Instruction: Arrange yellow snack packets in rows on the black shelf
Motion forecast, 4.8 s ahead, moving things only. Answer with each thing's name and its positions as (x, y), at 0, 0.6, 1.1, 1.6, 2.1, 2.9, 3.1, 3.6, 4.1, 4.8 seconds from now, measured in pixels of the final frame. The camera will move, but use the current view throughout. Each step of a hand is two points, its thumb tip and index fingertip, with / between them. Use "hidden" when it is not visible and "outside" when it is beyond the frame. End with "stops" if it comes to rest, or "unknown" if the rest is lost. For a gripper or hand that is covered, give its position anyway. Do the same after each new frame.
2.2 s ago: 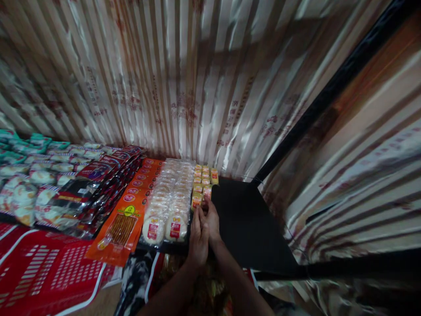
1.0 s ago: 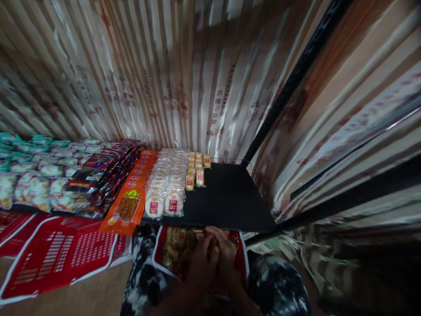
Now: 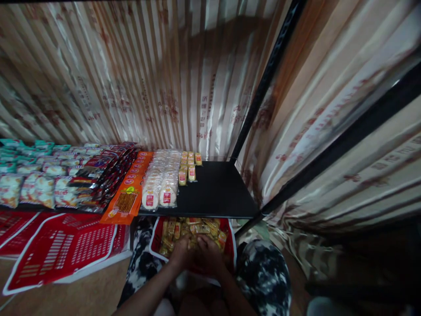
yellow snack packet: (193, 243) (195, 228) (201, 229) (201, 224) (198, 215) (192, 178) stops
left hand: (192, 249)/(195, 237) (191, 225)/(185, 216) (193, 226)/(193, 219) (192, 220)/(192, 232) (192, 217)/(195, 221) (194, 198)/(194, 183) (192, 195)/(192, 181) (193, 195)/(193, 181) (193, 194)/(193, 180) (196, 206)/(199, 198)
right hand: (201, 239)/(195, 238) (202, 229)/(200, 228) (208, 223)/(205, 224) (210, 218)/(206, 221) (198, 217)/(197, 219) (194, 179)/(194, 178) (194, 179)/(194, 178) (195, 179)/(196, 178) (194, 179)/(195, 175) (203, 207)/(201, 204)

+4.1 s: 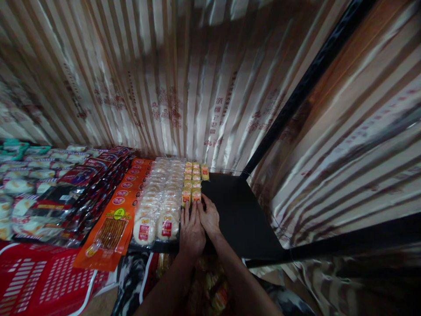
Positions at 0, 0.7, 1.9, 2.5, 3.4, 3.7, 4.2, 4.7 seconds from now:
yellow snack packet: hidden hidden (194, 284) (193, 292) (201, 238) (194, 219) (186, 209) (189, 206)
left hand: (199, 223)/(199, 204) (204, 246)/(207, 232) (193, 296)/(194, 288) (189, 295)/(192, 290) (200, 275)/(206, 259) (194, 255)/(196, 241) (195, 233)/(191, 218) (195, 232)/(188, 217)
right hand: (200, 201)/(200, 195) (214, 250)/(210, 240) (206, 290)/(198, 275) (206, 302)/(193, 277) (204, 249)/(202, 239) (195, 227)/(197, 219) (189, 215)/(193, 208) (191, 211)/(195, 208)

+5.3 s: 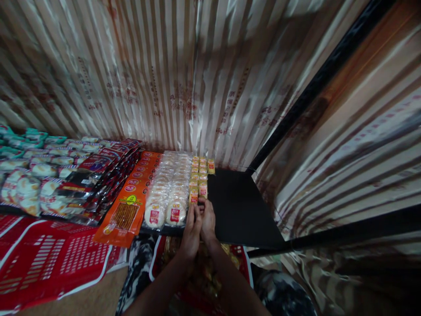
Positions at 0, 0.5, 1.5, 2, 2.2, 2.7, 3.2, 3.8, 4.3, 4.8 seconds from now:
yellow snack packet: hidden hidden hidden hidden hidden hidden (206, 259) (213, 221) (206, 197) (203, 197)
left hand: (200, 213)/(193, 204) (200, 215)/(198, 206) (199, 255)/(202, 246) (201, 245)/(202, 240) unknown
right hand: (197, 205)/(198, 201) (202, 207)/(197, 201) (211, 252)/(205, 244) (206, 249)/(202, 244) unknown

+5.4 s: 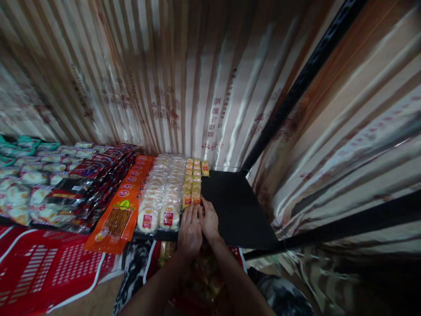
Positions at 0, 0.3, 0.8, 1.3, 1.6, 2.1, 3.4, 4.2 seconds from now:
yellow snack packet: hidden hidden hidden hidden (208, 272) (204, 271) (186, 211) (184, 209)
left hand: (196, 221)/(198, 206) (198, 224)/(201, 211) (203, 272)/(209, 258) (202, 268)/(204, 260) (201, 277)/(205, 267) (200, 270)/(201, 264) (189, 234)/(191, 220) (190, 231)/(192, 219)
right hand: (201, 206)/(199, 197) (208, 210)/(208, 202) (212, 260)/(209, 254) (211, 262)/(206, 260) (212, 271)/(209, 267) (213, 271)/(208, 262) (191, 215)/(192, 210) (192, 222)/(189, 215)

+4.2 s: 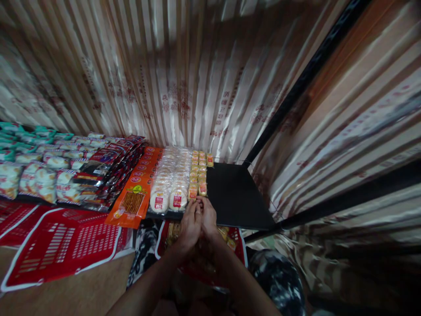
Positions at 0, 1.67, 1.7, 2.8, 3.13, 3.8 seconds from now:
yellow snack packet: hidden (201, 238) (201, 239) (203, 239) (201, 229) (210, 218)
left hand: (198, 211)/(199, 202) (202, 235)/(199, 232) (203, 235)/(200, 232) (206, 237)/(203, 228) (198, 233)/(193, 224) (200, 231)/(197, 222)
right hand: (199, 205)/(196, 200) (207, 245)/(202, 240) (207, 244)/(203, 239) (210, 241)/(209, 233) (211, 241)/(213, 232) (214, 216)/(218, 212)

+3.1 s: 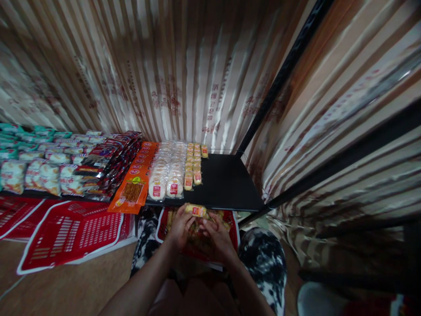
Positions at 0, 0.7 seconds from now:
yellow snack packet: (196, 211) (204, 201)
right hand: (205, 219)/(207, 213) (208, 198)/(211, 195)

